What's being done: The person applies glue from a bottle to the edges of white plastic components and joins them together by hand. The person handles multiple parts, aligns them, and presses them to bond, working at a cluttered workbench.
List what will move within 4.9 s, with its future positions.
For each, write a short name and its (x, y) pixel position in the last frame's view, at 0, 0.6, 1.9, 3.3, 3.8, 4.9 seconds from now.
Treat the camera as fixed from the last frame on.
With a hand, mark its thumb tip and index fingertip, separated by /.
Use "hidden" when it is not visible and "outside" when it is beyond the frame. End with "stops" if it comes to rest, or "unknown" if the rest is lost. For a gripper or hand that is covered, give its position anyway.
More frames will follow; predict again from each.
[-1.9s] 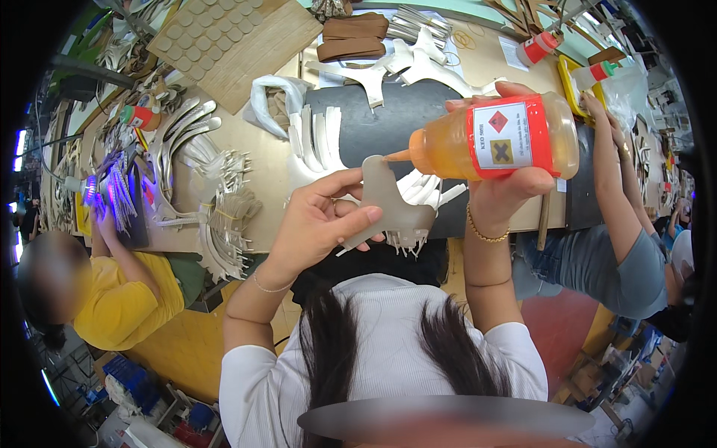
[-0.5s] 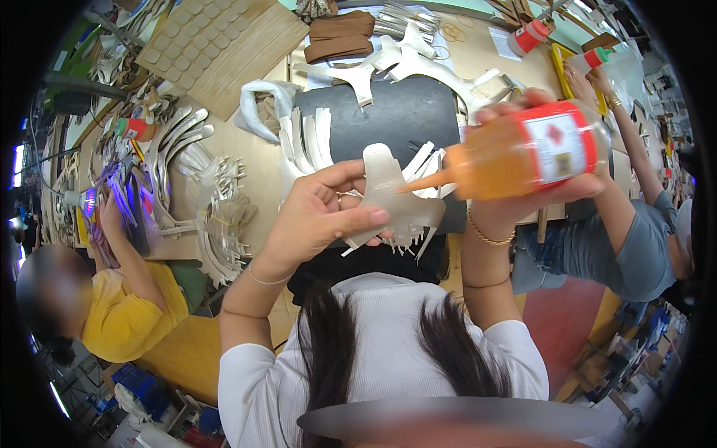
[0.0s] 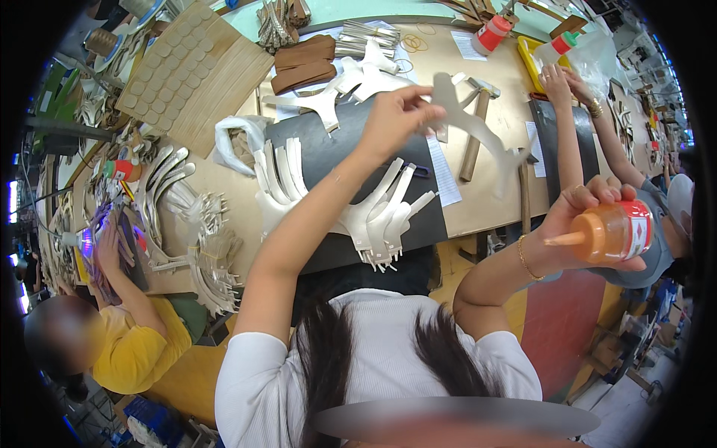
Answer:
glue bottle with orange nozzle and red label: (611, 232) (581, 200) (399, 159) (588, 196) (591, 210) (459, 161)
white branched strap piece: (476, 129) (393, 94) (393, 94) (393, 94) hidden hidden
white branched strap piece: hidden (316, 208) (320, 240) (435, 184) (436, 108) (384, 115)
white branched strap piece: hidden hidden hidden hidden (340, 211) (325, 233)
left hand: (439, 112)/(434, 95) (283, 154)/(266, 139) (326, 260)/(321, 205) (403, 185)/(401, 143) (400, 89)/(386, 78) (296, 239)/(297, 227)
right hand: (632, 283)/(630, 189) (622, 245)/(597, 152) (463, 218)/(399, 89) (627, 231)/(600, 139) (628, 247)/(604, 161) (545, 188)/(450, 107)

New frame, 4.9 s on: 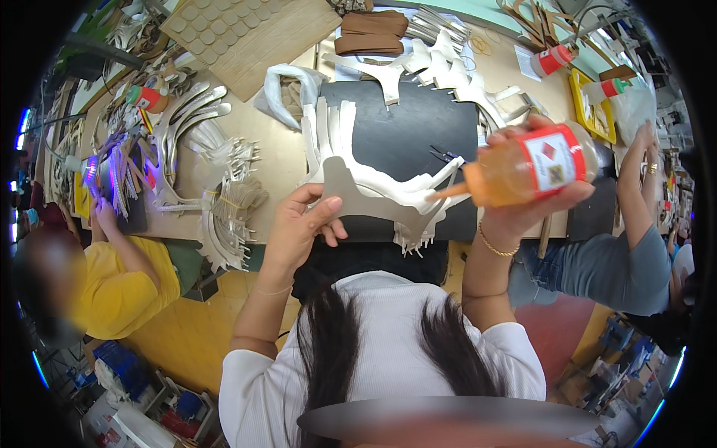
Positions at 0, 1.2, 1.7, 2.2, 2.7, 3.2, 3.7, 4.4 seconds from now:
glue bottle with orange nozzle and red label: (530, 166) (519, 163) (504, 174) (619, 211) (625, 262) (615, 249) (586, 217) (559, 183)
white branched strap piece: (370, 204) (414, 196) (414, 198) (482, 230) (579, 162) (512, 132) (514, 126) (514, 126)
white branched strap piece: hidden hidden hidden hidden hidden (376, 182) (373, 188) (385, 210)
left hand: (339, 203)/(339, 191) (395, 194)/(395, 155) (399, 193)/(393, 155) (404, 202)/(423, 168) (522, 119)/(523, 106) (482, 112)/(481, 91) (402, 194)/(403, 170) (419, 216)/(429, 162)
right hand: (595, 209)/(532, 116) (573, 230)/(516, 104) (546, 249)/(505, 112) (641, 243)/(632, 171) (640, 295)/(644, 229) (637, 279)/(633, 210) (622, 245)/(599, 177) (595, 253)/(573, 131)

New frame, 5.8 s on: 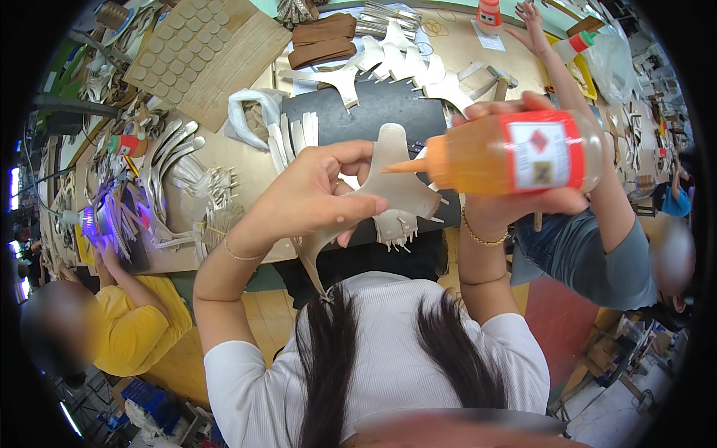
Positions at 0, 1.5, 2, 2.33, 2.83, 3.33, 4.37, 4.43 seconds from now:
glue bottle with orange nozzle and red label: (510, 155) (563, 164) (555, 163) (556, 166) (512, 146) (515, 148) (553, 144) (553, 144)
white branched strap piece: (358, 207) (332, 100) stops
white branched strap piece: hidden (352, 187) (343, 186) (349, 214) (351, 211) (353, 211) (284, 187) (280, 187)
left hand: (384, 207)/(394, 171) (367, 203)/(369, 178) (359, 223)/(360, 201) (361, 229)/(361, 212) (364, 222)/(367, 163) (366, 226)/(369, 163) (317, 180)/(314, 148) (312, 157)/(308, 135)
right hand: (583, 238)/(523, 94) (615, 210)/(574, 119) (609, 201)/(563, 115) (609, 211)/(564, 118) (566, 217)/(516, 80) (581, 217)/(513, 80) (609, 199)/(554, 90) (609, 193)/(554, 92)

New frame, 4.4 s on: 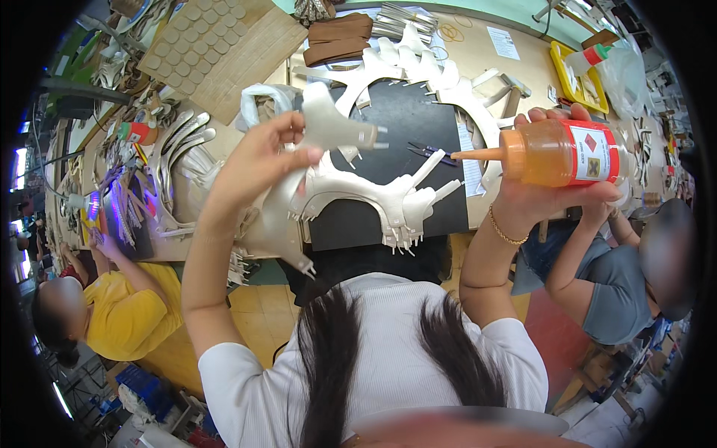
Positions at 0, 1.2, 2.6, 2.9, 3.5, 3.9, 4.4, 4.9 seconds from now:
glue bottle with orange nozzle and red label: (562, 153) (558, 168) (553, 168) (547, 159) (522, 143) (502, 141) (527, 147) (502, 148)
white branched strap piece: (289, 179) (318, 106) stops
white branched strap piece: (353, 184) (353, 184) (353, 184) (358, 201) (361, 232) (357, 236) (356, 218) (360, 218)
left hand: (322, 151)/(320, 129) (369, 212)/(374, 192) (349, 158)/(339, 134) (368, 208)/(366, 189) (370, 230)/(379, 160) (368, 238)/(382, 165) (369, 222)/(379, 152) (371, 223)/(381, 155)
right hand: (615, 206)/(566, 102) (609, 225)/(569, 122) (606, 198)/(556, 121) (599, 188)/(545, 114) (582, 202)/(528, 84) (563, 201)/(514, 80) (590, 195)/(524, 88) (558, 199)/(506, 90)

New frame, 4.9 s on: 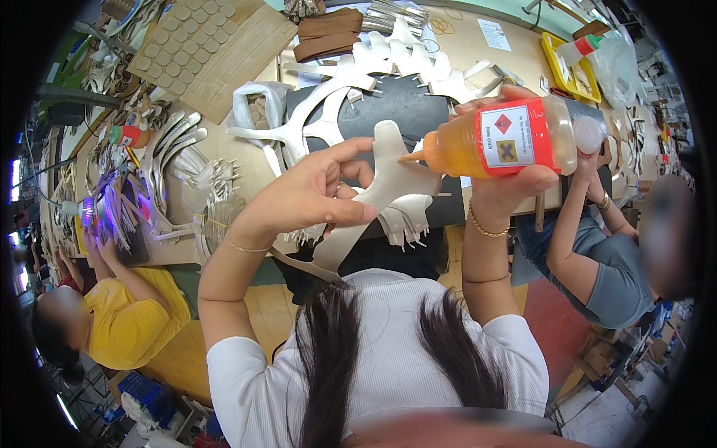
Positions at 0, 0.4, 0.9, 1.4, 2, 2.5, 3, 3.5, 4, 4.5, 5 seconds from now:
glue bottle with orange nozzle and red label: (500, 139) (544, 138) (569, 156) (571, 160) (562, 161) (564, 160) (548, 146) (528, 139) (537, 147) (522, 149) (519, 147)
white branched strap piece: (361, 213) (358, 199) (373, 109) (382, 88) (376, 95) stops
white branched strap piece: hidden hidden (358, 198) (358, 198) (358, 203) (366, 194) (388, 217) (391, 221) (386, 218) (389, 215) (391, 212)
left hand: (369, 220)/(375, 152) (366, 191)/(372, 142) (393, 95)/(388, 85) (371, 105)/(365, 94) (388, 206)/(386, 189) (376, 192)/(391, 142) (390, 217)/(400, 154) (392, 223)/(402, 160) (396, 213)/(398, 152) (396, 211)/(398, 152) (402, 207)/(398, 150)
right hand: (558, 188)/(500, 82) (609, 188)/(546, 87) (618, 205)/(576, 113) (618, 209)/(579, 118) (613, 208)/(569, 117) (615, 208)/(573, 115) (609, 209)/(557, 88) (595, 201)/(536, 80) (599, 204)/(538, 89) (592, 209)/(526, 87) (580, 200)/(519, 92)

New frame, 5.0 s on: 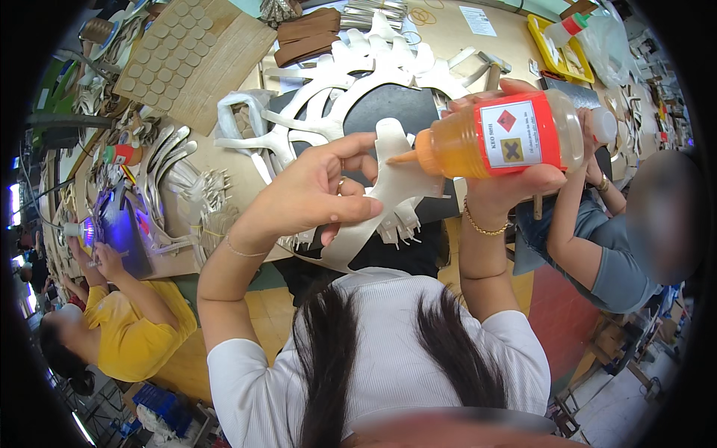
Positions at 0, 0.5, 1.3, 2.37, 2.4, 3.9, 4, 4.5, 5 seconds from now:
glue bottle with orange nozzle and red label: (500, 136) (565, 144) (569, 147) (527, 138) (525, 137) (526, 133) (537, 137) (553, 147) (546, 141)
white branched strap piece: (372, 213) (329, 163) (345, 105) (345, 105) (345, 105) (345, 105) (345, 105) hidden hidden
white branched strap piece: hidden (353, 195) (353, 195) (328, 221) (332, 221) (342, 215) (339, 214) (315, 138) (328, 118)
left hand: (382, 207)/(379, 149) (349, 140)/(346, 113) (357, 136)/(348, 125) (346, 205)/(352, 175) (349, 206)/(355, 168) (367, 205)/(377, 161) (367, 201)/(376, 162) (346, 115)/(332, 112) (362, 199)/(356, 179)
right hand: (569, 189)/(498, 76) (618, 192)/(574, 97) (618, 196)/(574, 103) (600, 193)/(527, 76) (598, 192)/(524, 71) (599, 195)/(516, 71) (608, 209)/(542, 72) (610, 213)/(565, 96) (607, 203)/(557, 90)

